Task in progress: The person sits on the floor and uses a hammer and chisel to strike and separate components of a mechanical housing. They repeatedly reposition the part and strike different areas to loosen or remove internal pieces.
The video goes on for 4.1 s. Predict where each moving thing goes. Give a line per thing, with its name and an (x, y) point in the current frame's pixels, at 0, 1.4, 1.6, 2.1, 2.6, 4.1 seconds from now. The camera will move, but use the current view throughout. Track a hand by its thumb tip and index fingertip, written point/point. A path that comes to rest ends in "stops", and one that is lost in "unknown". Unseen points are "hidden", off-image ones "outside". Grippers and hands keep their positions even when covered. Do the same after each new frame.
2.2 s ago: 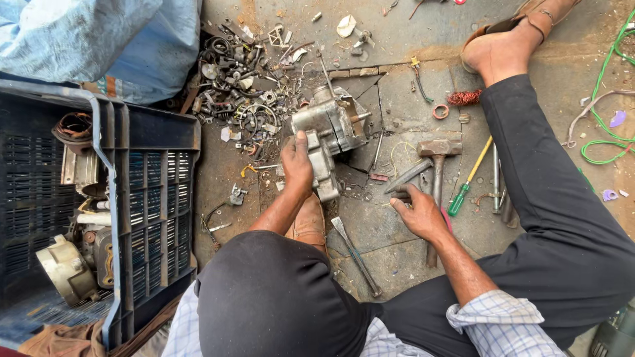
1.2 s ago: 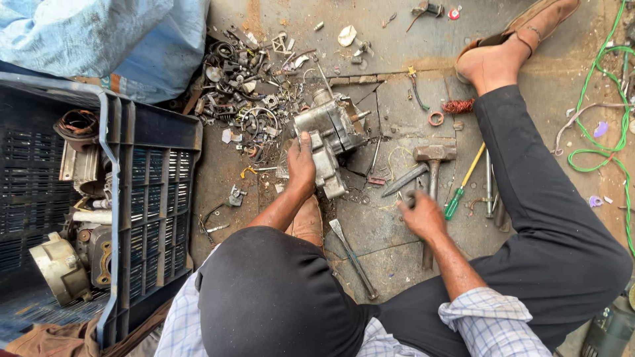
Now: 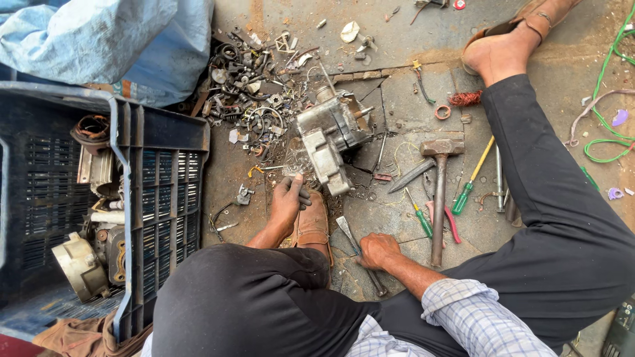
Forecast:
long flat steel chisel: (361, 257) (403, 150) (373, 104) (333, 63) (321, 70) (301, 84)
large rusty sledge hammer: (440, 190) (440, 190) (440, 190) (440, 190) (440, 190) (448, 219)
left hand: (299, 176)/(305, 186) (346, 193)/(348, 159) (359, 142)/(354, 128) (327, 77)/(327, 76) (337, 63)/(325, 64) (309, 71)/(301, 69)
right hand: (357, 263)/(371, 253) (418, 182)/(416, 178) (367, 117)/(383, 97) (316, 58)/(339, 30) (358, 83)/(383, 38) (429, 208)/(429, 208)

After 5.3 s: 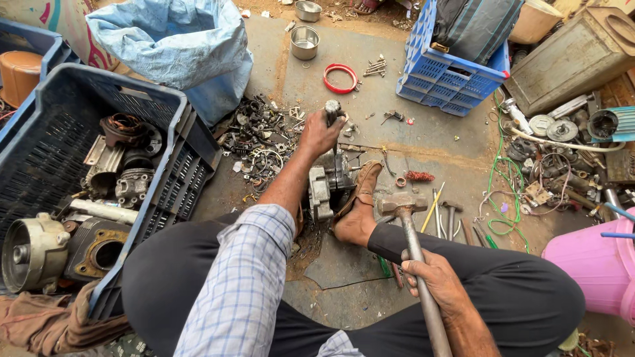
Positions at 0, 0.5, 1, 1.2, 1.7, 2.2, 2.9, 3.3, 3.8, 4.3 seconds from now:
long flat steel chisel: (333, 127) (358, 129) (353, 127) (360, 130) (362, 144) (367, 141) (362, 135) (373, 149) (374, 152) (377, 157)
large rusty sledge hammer: (415, 253) (413, 155) (389, 124) (463, 107) (412, 157) (435, 166) (460, 159) (473, 155) (517, 140) (468, 154)
left hand: (343, 118)/(338, 117) (378, 117)/(369, 123) (370, 125)/(366, 127) (371, 133)/(367, 131) (375, 129)/(369, 128) (381, 135)/(374, 134) (372, 129)/(368, 131) (381, 146)/(380, 137) (390, 149)/(379, 143) (388, 151)/(380, 148)
right hand: (405, 262)/(402, 260) (440, 180)/(423, 190) (420, 150)/(426, 168) (456, 147)/(452, 170) (438, 169)/(438, 194) (466, 179)/(451, 201) (341, 218)/(348, 205) (482, 196)/(473, 214) (551, 153)/(513, 168) (495, 177)/(474, 188)

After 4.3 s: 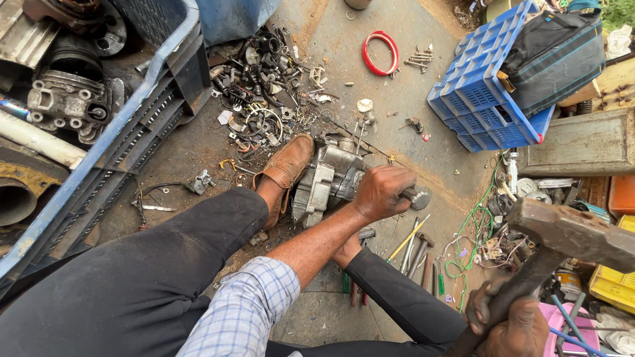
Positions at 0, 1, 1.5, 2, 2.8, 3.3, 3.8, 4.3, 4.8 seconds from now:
long flat steel chisel: (395, 191) (386, 188) (384, 170) (392, 172) (389, 168) (393, 181) (390, 174) (388, 168) (393, 176)
large rusty sledge hammer: (531, 276) (452, 265) (430, 236) (463, 270) (508, 324) (573, 355) (550, 286) (632, 326) (576, 353)
left hand: (409, 190)/(405, 185) (412, 176)/(413, 170) (404, 176)/(405, 169) (407, 176)/(404, 173) (405, 173)/(400, 169) (408, 181)/(405, 179) (407, 174)/(403, 171) (403, 166)/(400, 166) (406, 175)/(403, 170)
right hand: (537, 304)/(493, 286) (342, 223)/(353, 204) (407, 256)/(401, 266) (466, 289)/(441, 292) (407, 213)/(402, 221) (550, 273)/(511, 277) (552, 320)/(518, 302) (364, 205)/(370, 213) (315, 231)/(318, 222)

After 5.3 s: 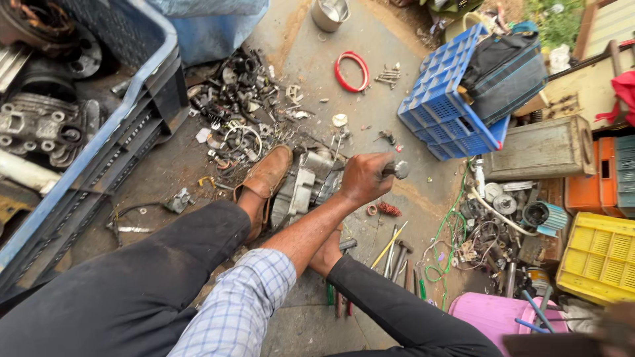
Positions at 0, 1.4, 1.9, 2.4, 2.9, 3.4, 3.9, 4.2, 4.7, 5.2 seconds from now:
long flat steel chisel: (375, 170) (378, 164) (380, 160) (380, 162) (375, 183) (372, 170) (369, 167) (373, 160) (376, 161) (359, 180)
large rusty sledge hammer: (561, 344) (557, 269) (524, 304) (612, 287) (451, 260) (431, 258) (432, 255) outside (482, 244) (404, 232)
left hand: (390, 169)/(387, 165) (396, 164)/(393, 161) (393, 165)/(393, 158) (392, 164)/(391, 160) (389, 183)/(388, 179) (391, 174)/(387, 169) (386, 167)/(384, 166) (387, 161)/(383, 158) (388, 160)/(388, 155) (385, 168)/(384, 156)
right hand: (295, 236)/(301, 222) (481, 269)/(460, 261) (298, 245)/(306, 226) (298, 234)/(314, 212) (454, 268)/(429, 277) (440, 270)/(416, 279) (440, 264)/(416, 275) (292, 227)/(296, 216) (303, 226)/(311, 214) (408, 238)/(400, 242)

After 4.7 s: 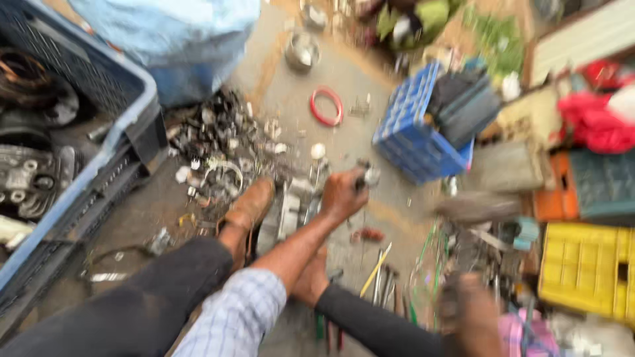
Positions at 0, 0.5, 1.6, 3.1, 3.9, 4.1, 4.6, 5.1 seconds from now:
grey metal engine housing: (296, 210) (296, 210) (296, 210) (296, 210) (296, 210) (290, 203) (289, 199) (301, 210)
long flat steel chisel: (353, 184) (339, 205) (347, 188) (305, 215) (221, 318) stops
large rusty sledge hammer: (466, 253) (390, 250) (397, 238) (372, 300) (365, 263) (360, 262) stops
left hand: (366, 182)/(365, 178) (363, 190)/(361, 179) (355, 159)/(352, 156) (321, 227)/(313, 232) (281, 257)/(267, 233) (278, 231)/(248, 193) (276, 214)/(253, 182) (288, 224)/(270, 194)
right hand: (291, 255)/(298, 242) (394, 256)/(387, 261) (390, 253)/(378, 269) (371, 282)/(368, 288) (359, 255)/(355, 255) (356, 254)/(354, 256) (356, 250)/(352, 251) (354, 253)/(349, 254)

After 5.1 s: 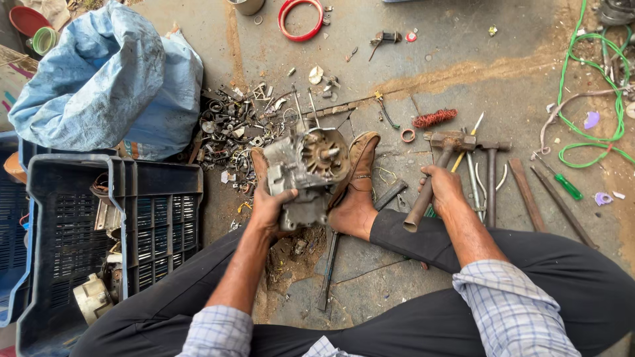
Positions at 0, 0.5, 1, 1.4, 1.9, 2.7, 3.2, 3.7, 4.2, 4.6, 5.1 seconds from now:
grey metal engine housing: (306, 173) (305, 173) (307, 174) (309, 175) (307, 171) (316, 168) (305, 170) (347, 184) (355, 182) (344, 178) (342, 179)
large rusty sledge hammer: (437, 175) (441, 169) (446, 169) (445, 168) (437, 169) (428, 186) stops
left hand: (296, 192)/(281, 173) (291, 191)/(286, 170) (291, 187)/(289, 173) (294, 187)/(289, 174) (294, 182)/(289, 171) (312, 178)/(293, 164) (320, 197)/(299, 170) (365, 212)/(363, 197) (369, 215)/(372, 201) (371, 214)/(367, 198) (372, 213)/(365, 197)
right hand: (425, 169)/(426, 171) (428, 169)/(430, 173) (432, 168)/(436, 172) (431, 167)/(435, 173) (423, 166)/(424, 175) (412, 186)/(415, 196) (414, 187)/(418, 200) (417, 184)/(419, 197) stops

